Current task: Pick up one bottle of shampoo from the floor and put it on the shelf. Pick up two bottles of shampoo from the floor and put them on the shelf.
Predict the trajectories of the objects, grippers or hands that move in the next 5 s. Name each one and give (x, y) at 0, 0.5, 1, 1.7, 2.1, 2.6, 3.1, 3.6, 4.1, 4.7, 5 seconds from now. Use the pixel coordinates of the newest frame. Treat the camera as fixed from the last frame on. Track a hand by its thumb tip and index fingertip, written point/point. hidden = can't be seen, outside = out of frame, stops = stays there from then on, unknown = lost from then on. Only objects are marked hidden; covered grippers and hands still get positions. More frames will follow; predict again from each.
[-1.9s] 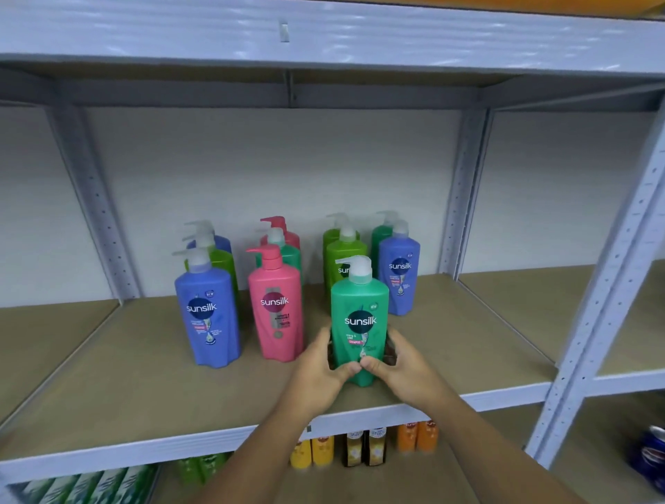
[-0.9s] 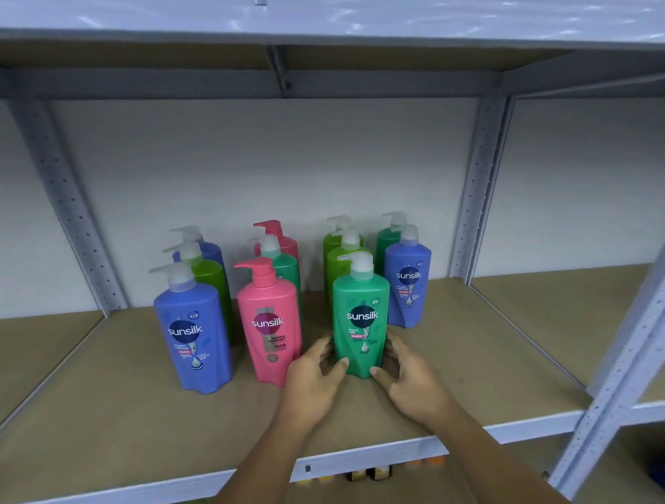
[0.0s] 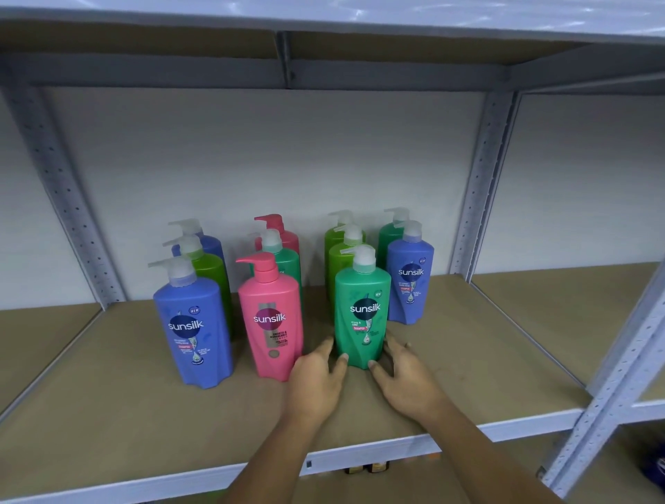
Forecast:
left hand: (346, 351)/(333, 330) (346, 355)/(336, 335) (335, 423)/(328, 394) outside outside outside outside outside outside outside outside
right hand: (371, 365)/(369, 335) (371, 363)/(374, 342) (361, 424)/(364, 398) outside outside outside outside outside outside outside outside

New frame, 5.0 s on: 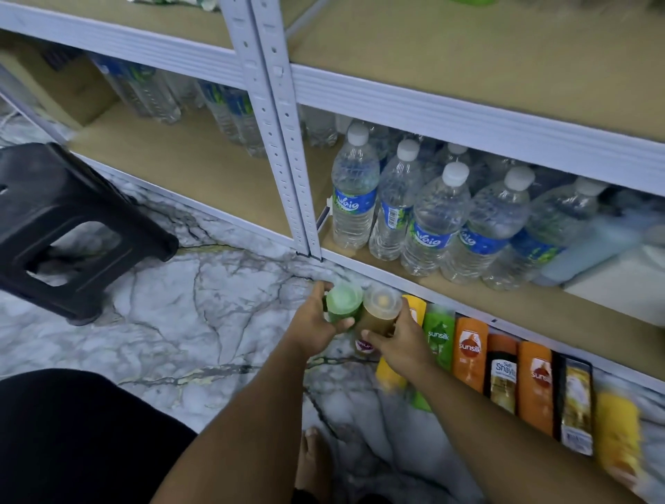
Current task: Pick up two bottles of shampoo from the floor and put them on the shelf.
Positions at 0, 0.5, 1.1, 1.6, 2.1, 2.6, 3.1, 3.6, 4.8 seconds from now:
green Sunsilk bottle: (343, 303) (348, 301) (397, 230) outside outside outside outside outside outside
gold Sunsilk bottle: (377, 317) (382, 316) (440, 274) outside outside outside outside outside outside
left hand: (353, 323)/(336, 297) (354, 319)/(343, 297) (410, 240)/(403, 190) unknown
right hand: (362, 333)/(382, 303) (368, 331)/(380, 305) (431, 274)/(464, 227) unknown

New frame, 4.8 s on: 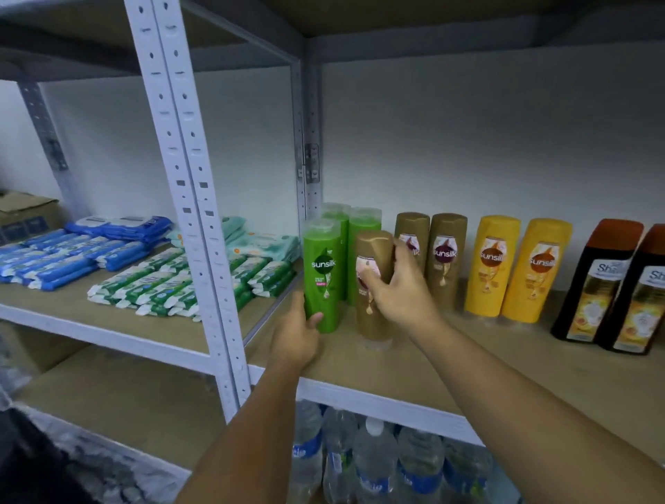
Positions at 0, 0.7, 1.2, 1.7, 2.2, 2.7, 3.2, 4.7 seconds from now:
gold Sunsilk bottle: (373, 288) (363, 276) stops
left hand: (320, 314)/(313, 296) (318, 317)/(318, 301) (335, 318)/(318, 293) (327, 315)/(312, 293) (328, 311)/(315, 312) (354, 422)/(344, 389) outside outside
right hand: (361, 267)/(377, 242) (350, 328)/(364, 317) (348, 322)/(367, 311) (358, 328)/(362, 306) (355, 331)/(362, 316) (389, 438)/(386, 389) outside outside

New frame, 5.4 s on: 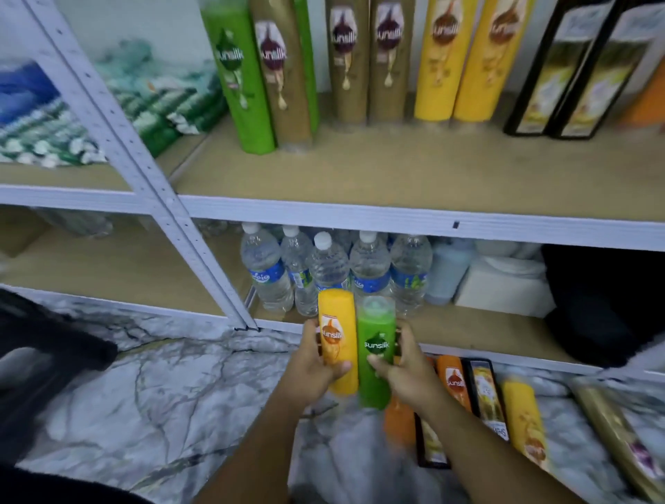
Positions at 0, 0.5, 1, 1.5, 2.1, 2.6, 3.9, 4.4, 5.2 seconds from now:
yellow Sunsilk bottle: (339, 341) (355, 132) (345, 83) (342, 66) (345, 68) (340, 67) (344, 62) stops
green Sunsilk bottle: (376, 351) (436, 137) (401, 82) (391, 74) (393, 71) (388, 68) (392, 58) stops
left hand: (345, 370)/(331, 336) (378, 184)/(342, 106) (369, 128)/(334, 64) (364, 129)/(335, 88) (354, 140)/(340, 110) (343, 136)/(333, 111) (368, 182)/(349, 182) (402, 315)/(396, 298) (402, 437)/(394, 411)
right hand: (369, 358)/(378, 326) (405, 159)/(455, 90) (378, 124)/(415, 41) (378, 142)/(391, 101) (395, 149)/(403, 100) (390, 147)/(396, 111) (392, 190)/(400, 173) (440, 319)/(435, 301) (426, 434)/(429, 429)

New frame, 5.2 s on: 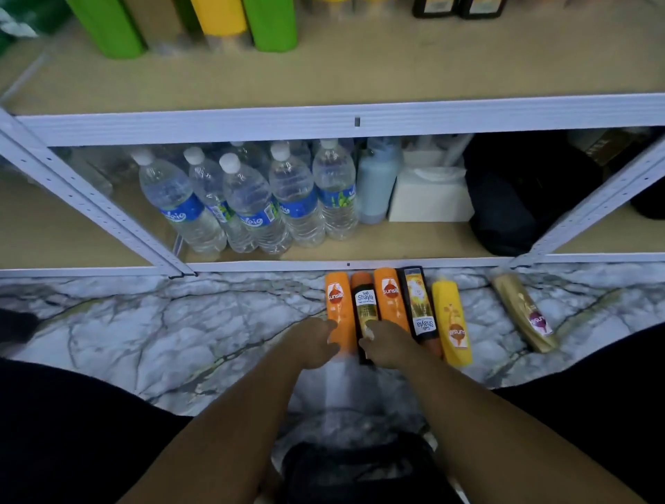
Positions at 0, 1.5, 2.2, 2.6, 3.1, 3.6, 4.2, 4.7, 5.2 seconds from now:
orange Sunsilk bottle: (340, 312) (314, 309) (314, 301) (304, 280) outside outside outside outside outside
black Safi Shayla bottle with orange cap: (365, 315) (341, 316) (347, 298) (345, 282) (393, 7) outside outside outside outside
left hand: (338, 344)/(332, 324) (327, 321)/(308, 294) (327, 314)/(315, 297) (323, 279)/(311, 261) outside outside (347, 20)/outside outside (346, 33)/outside
right hand: (360, 337)/(364, 332) (334, 321)/(343, 299) (341, 314)/(346, 290) (337, 279)/(350, 254) outside outside (381, 7)/outside (383, 9)/outside (380, 40)/outside

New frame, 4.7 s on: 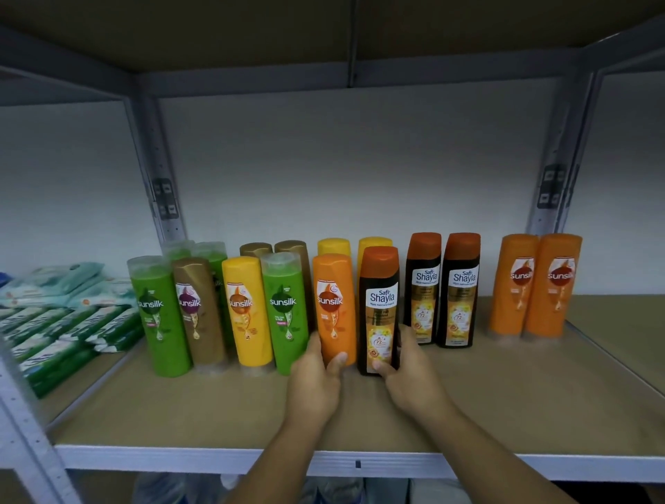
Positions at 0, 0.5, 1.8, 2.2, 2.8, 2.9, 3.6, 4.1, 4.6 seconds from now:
orange Sunsilk bottle: (335, 310) (336, 378) stops
black Safi Shayla bottle with orange cap: (378, 311) (378, 389) stops
left hand: (345, 348)/(327, 330) (347, 383)/(332, 351) outside outside outside outside outside outside outside
right hand: (375, 361)/(388, 324) (374, 388)/(394, 341) outside outside outside outside outside outside outside

